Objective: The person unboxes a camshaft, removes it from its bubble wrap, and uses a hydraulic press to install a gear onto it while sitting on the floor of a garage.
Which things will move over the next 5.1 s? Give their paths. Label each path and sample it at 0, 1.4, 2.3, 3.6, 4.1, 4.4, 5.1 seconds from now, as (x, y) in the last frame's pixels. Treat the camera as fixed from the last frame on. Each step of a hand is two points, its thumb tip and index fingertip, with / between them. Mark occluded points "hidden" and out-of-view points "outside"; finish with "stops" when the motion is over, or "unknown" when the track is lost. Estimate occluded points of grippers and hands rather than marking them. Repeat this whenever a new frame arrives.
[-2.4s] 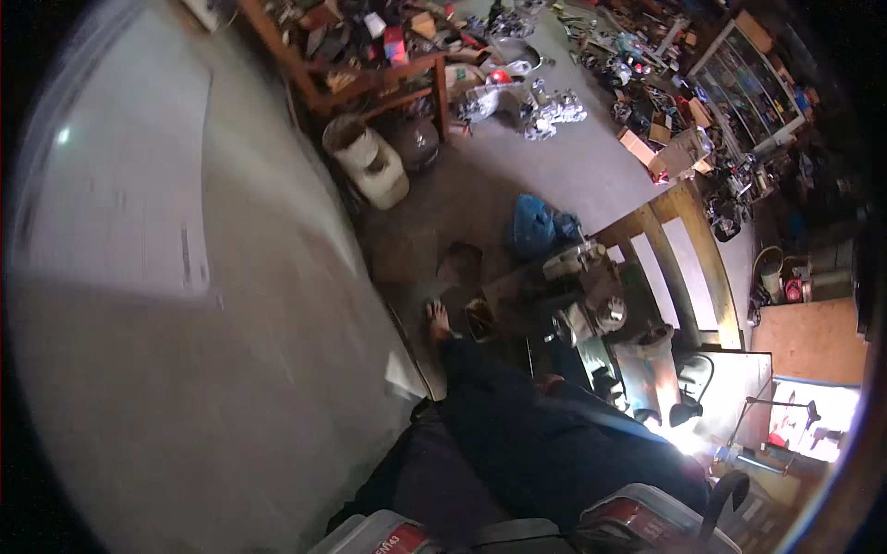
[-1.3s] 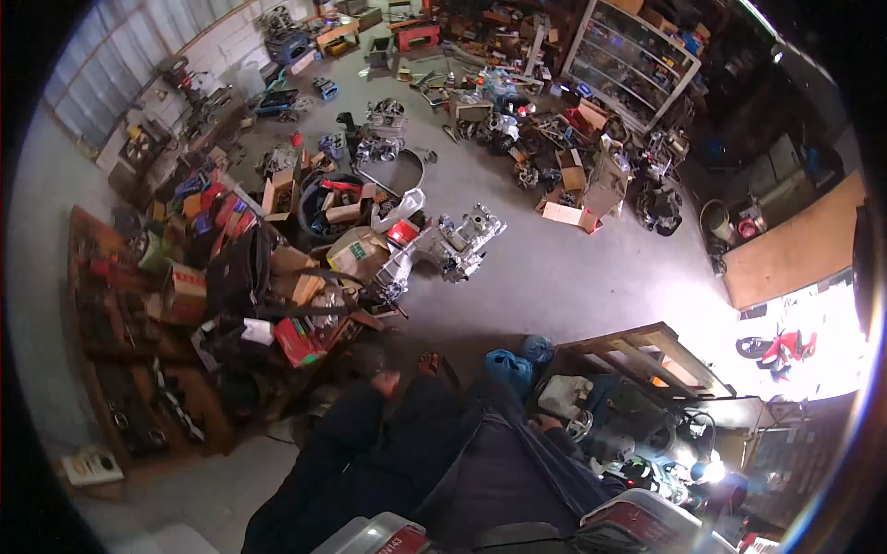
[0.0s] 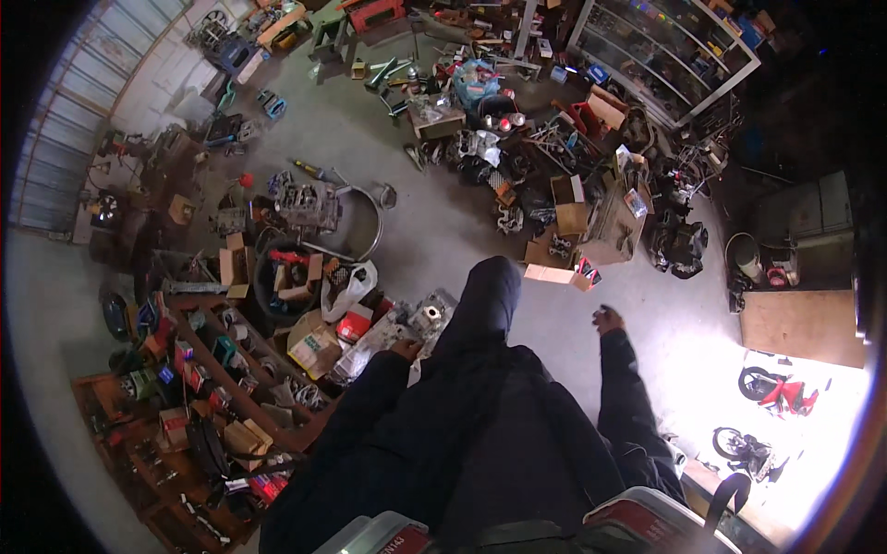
red and black camshaft box: (585, 267) (585, 267) (595, 284) (737, 193) (752, 205) (738, 206) (704, 211)
left hand: (429, 347)/(422, 346) (478, 294)/(467, 291) (517, 254)/(515, 253) (731, 208)/(735, 178) (741, 210)/(743, 167) (736, 197)/(732, 164) (724, 203)/(714, 173)
right hand: (602, 317)/(606, 308) (569, 364)/(570, 371) (594, 285)/(601, 295) (754, 220)/(751, 194) (780, 239)/(774, 200) (750, 241)/(764, 204) (733, 234)/(704, 216)

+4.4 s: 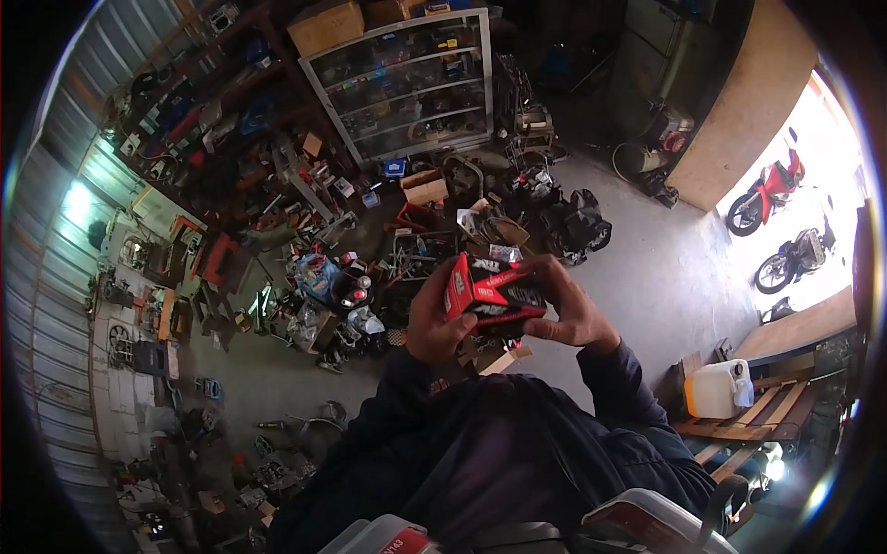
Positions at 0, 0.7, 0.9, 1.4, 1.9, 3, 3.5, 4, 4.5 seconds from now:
red and black camshaft box: (495, 292) (473, 325) (476, 326) (446, 323) (459, 355) (488, 322) (488, 322) hidden hidden
clear bubble wrap pouch: hidden hidden hidden hidden hidden (508, 376) (510, 323) (515, 302) (530, 293)
steel camshaft with bearings: hidden hidden hidden hidden hidden (516, 375) (508, 331) (496, 313) (499, 320)
left hand: (468, 315)/(455, 260) (459, 338)/(455, 278) (460, 320)/(453, 284) (398, 306)/(449, 292) (465, 375)/(457, 317) (493, 357)/(505, 367) (492, 294)/(518, 298) (489, 286)/(520, 290) (469, 280)/(524, 290)
right hand: (524, 330)/(519, 257) (518, 317)/(482, 323) (502, 334)/(494, 323) (528, 309)/(530, 300) (484, 352)/(470, 326) (516, 382)/(525, 357) (519, 321)/(528, 307) (540, 302)/(542, 287) (565, 248)/(559, 250)

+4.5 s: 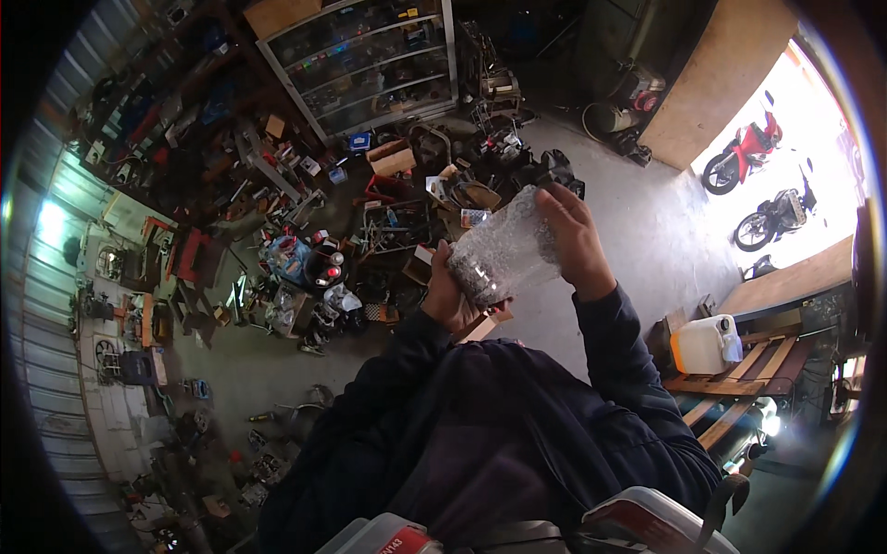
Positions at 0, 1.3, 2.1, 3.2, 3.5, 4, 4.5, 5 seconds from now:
clear bubble wrap pouch: (506, 248) (448, 292) (441, 312) hidden hidden hidden hidden hidden
steel camshaft with bearings: (475, 280) (468, 338) (526, 278) (485, 285) (429, 320) (284, 393) (219, 437) (193, 422)
left hand: (441, 239)/(500, 247) (419, 241)/(449, 256) (429, 301)/(418, 294) (501, 298)/(491, 263) (455, 332)/(400, 317) (303, 405)/(245, 409) (226, 450)/(198, 453) (197, 434)/(177, 429)
right hand: (539, 197)/(533, 200) (470, 284)/(447, 285) (521, 258)/(508, 270) (479, 277)/(468, 292) (431, 306)/(415, 324) (299, 363)/(290, 374) (226, 434)/(231, 415) (202, 422)/(196, 402)

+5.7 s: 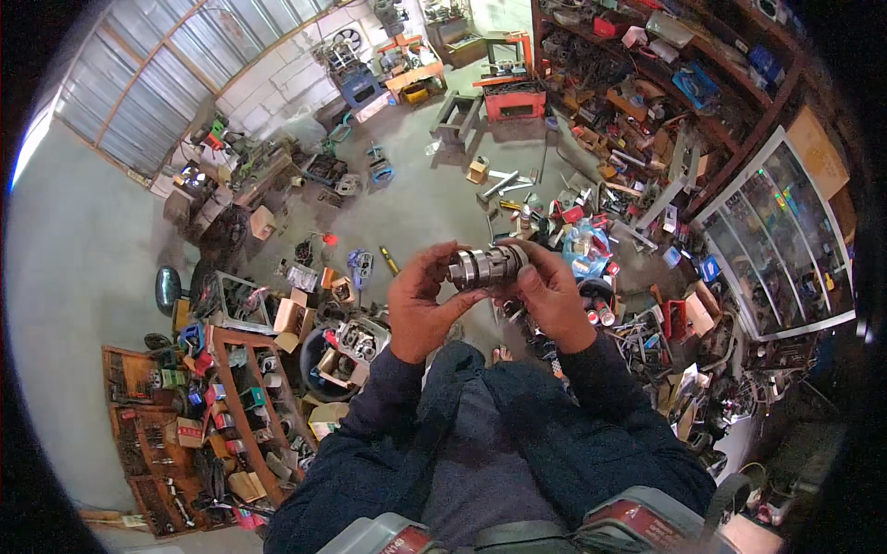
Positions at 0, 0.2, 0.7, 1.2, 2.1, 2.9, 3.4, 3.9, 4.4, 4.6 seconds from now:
steel camshaft with bearings: (488, 267) (489, 247) (501, 206) (436, 134) (391, 66) (420, 25) (424, 15) (429, 21) (432, 17) (439, 18)
left hand: (481, 296)/(452, 241) (491, 282)/(456, 235) (514, 252)/(468, 216) (453, 165)/(416, 145) (399, 80)/(378, 70) (424, 39)/(403, 28) (421, 25)/(413, 13) (424, 30)/(418, 18) (431, 29)/(426, 16) (434, 28)/(429, 15)
right hand: (527, 272)/(500, 245) (531, 240)/(498, 218) (532, 178)/(497, 174) (453, 101)/(430, 116) (404, 45)/(390, 63) (432, 10)/(419, 24) (441, 3)/(428, 12) (445, 9)/(432, 20) (442, 1)/(435, 17) (443, 14)/(451, 12)

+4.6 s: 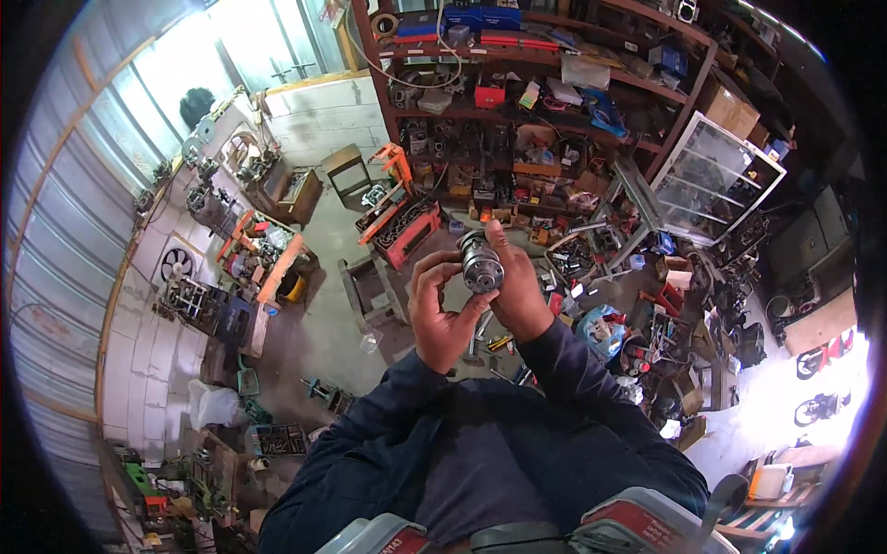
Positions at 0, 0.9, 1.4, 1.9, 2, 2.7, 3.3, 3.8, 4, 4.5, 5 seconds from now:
steel camshaft with bearings: (480, 263) (479, 260) (479, 260) (481, 264) (479, 266) (478, 276) (479, 286) (479, 290) (482, 290) (459, 291) (429, 294)
left hand: (486, 289)/(457, 265) (490, 286)/(459, 261) (491, 290)/(459, 264) (491, 295)/(459, 265) (490, 296)/(459, 266) (489, 306)/(456, 278) (486, 317)/(455, 293) (487, 319)/(458, 293) (488, 321)/(458, 292) (466, 320)/(436, 281) (412, 315)/(412, 279)
right hand: (483, 249)/(481, 233) (498, 225)/(474, 256) (493, 226)/(471, 243) (499, 224)/(472, 253) (498, 225)/(471, 255) (499, 230)/(468, 255) (501, 243)/(464, 247) (503, 244)/(464, 249) (503, 243)/(464, 249) (488, 257)/(474, 266) (454, 290)/(458, 277)

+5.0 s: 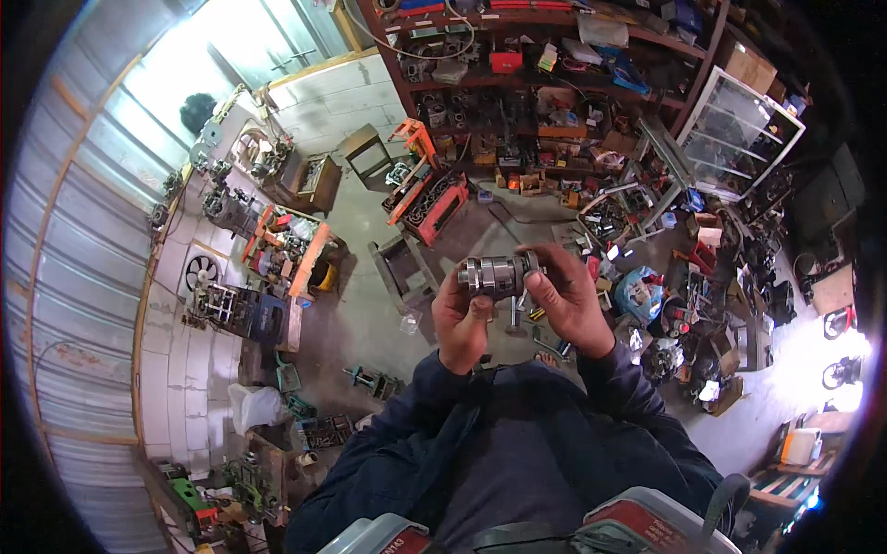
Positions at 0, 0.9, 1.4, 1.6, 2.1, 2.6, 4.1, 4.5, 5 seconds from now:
steel camshaft with bearings: (498, 276) (496, 243) (536, 176) (536, 144) (473, 148) (499, 129) (623, 188) (623, 169) (622, 179)
left hand: (481, 301)/(474, 260) (493, 252)/(465, 209) (514, 172)/(514, 149) (532, 128)/(544, 141) (474, 154)/(465, 155) (495, 132)/(494, 137) (621, 194)/(624, 191) (623, 177)/(626, 173) (617, 186)/(625, 183)
right hand: (529, 271)/(527, 255) (520, 257)/(511, 252) (560, 181)/(542, 185) (550, 156)/(540, 157) (517, 201)/(528, 214) (543, 187)/(538, 196) (614, 238)/(615, 245) (620, 246)/(617, 251) (626, 238)/(623, 236)

